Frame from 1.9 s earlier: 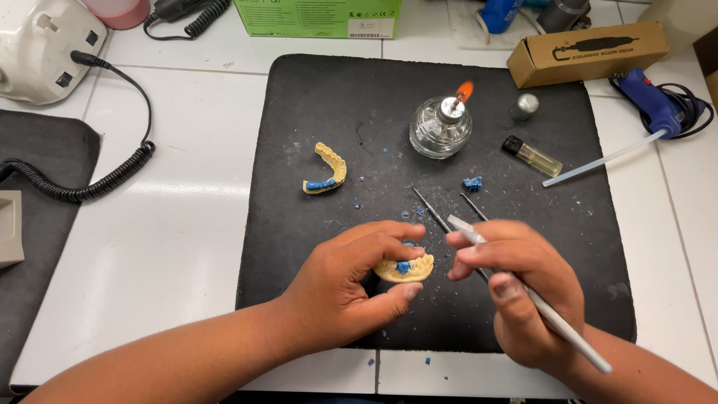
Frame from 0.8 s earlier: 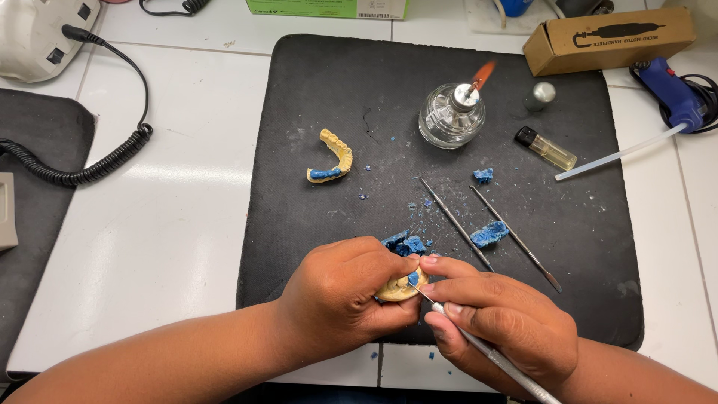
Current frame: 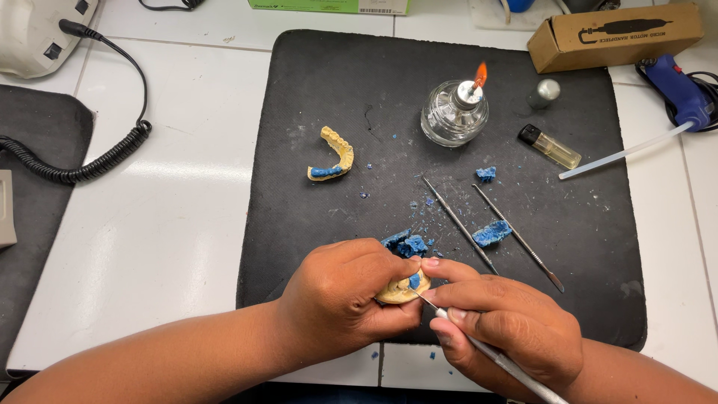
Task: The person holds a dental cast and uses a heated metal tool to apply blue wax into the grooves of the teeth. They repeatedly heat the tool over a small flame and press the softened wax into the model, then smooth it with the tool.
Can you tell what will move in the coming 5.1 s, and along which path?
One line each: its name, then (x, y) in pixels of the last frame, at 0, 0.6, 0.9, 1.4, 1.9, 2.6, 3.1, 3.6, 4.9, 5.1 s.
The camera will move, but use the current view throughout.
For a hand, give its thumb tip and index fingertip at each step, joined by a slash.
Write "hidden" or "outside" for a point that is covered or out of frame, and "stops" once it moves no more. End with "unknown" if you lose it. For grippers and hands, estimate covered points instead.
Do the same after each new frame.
yellow dental cast with one blue wax tooth: (403, 288) (402, 290) (403, 291) (408, 287) (406, 268) (418, 255) (421, 269) (425, 274) (421, 271) (429, 283)
silver craft knife: (499, 358) (494, 359) (495, 362) (533, 310) (520, 320) (521, 306) (551, 328) (553, 330) (547, 261) (551, 247)
left hand: (422, 301)/(412, 274) (423, 299)/(414, 275) (423, 305)/(412, 277) (424, 308)/(425, 270) (420, 293)/(433, 226) (428, 288)/(436, 223) (431, 300)/(445, 239) (431, 301)/(449, 250) (429, 295)/(446, 248) (431, 307)/(457, 241)
right hand: (432, 324)/(456, 319) (431, 322)/(459, 323) (429, 327)/(457, 327) (463, 285)/(482, 270) (458, 285)/(480, 270) (477, 302)/(497, 291) (477, 302)/(495, 298) (478, 303)/(492, 306) (497, 254)/(498, 251) (502, 237)/(500, 243)

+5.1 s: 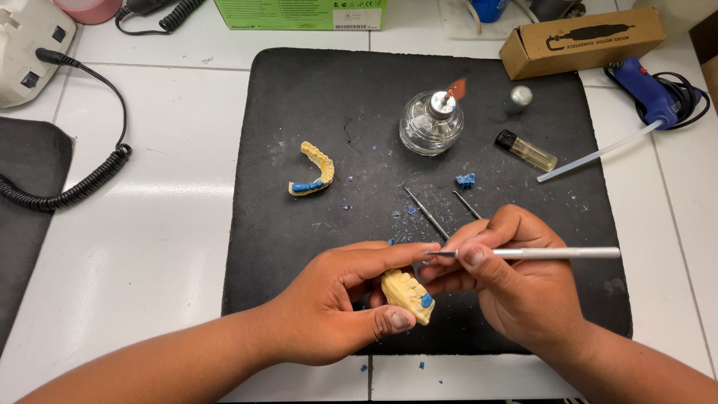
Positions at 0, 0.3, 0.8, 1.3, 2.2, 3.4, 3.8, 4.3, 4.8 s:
yellow dental cast with one blue wax tooth: (407, 295) (399, 268) (396, 281) (394, 284) (395, 286) (397, 290) stops
silver craft knife: (523, 254) (535, 236) (515, 350) (498, 356) (496, 360) (516, 313) (526, 322) (525, 329) (525, 336)
left hand: (409, 320)/(434, 252) (403, 292)/(416, 234) (403, 307)/(399, 278) (404, 307)/(400, 279) (400, 311)/(401, 282) (394, 308)/(421, 251) (399, 318)/(415, 277) (401, 319)/(417, 281) (401, 318)/(418, 283)
right hand: (477, 247)/(475, 252) (492, 223)/(486, 220) (445, 321)/(458, 306) (427, 316)/(441, 308) (424, 320)/(443, 315) (449, 281)/(464, 268) (456, 313)/(474, 306) (451, 315)/(470, 313) (448, 319)/(468, 316)

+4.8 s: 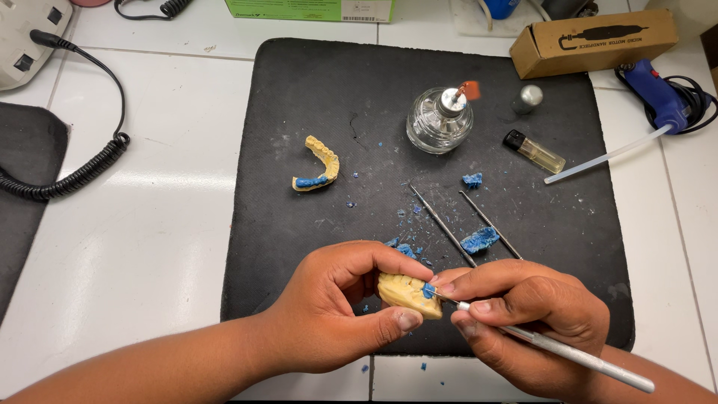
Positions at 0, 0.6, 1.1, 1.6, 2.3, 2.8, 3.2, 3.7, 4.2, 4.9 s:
right hand: (459, 321)/(480, 318) (461, 324)/(482, 321) (460, 323)/(482, 320) (463, 321)/(486, 322) (465, 332)/(485, 327) (466, 327)/(489, 325) (467, 337)/(491, 331) (472, 327)/(488, 321) stops

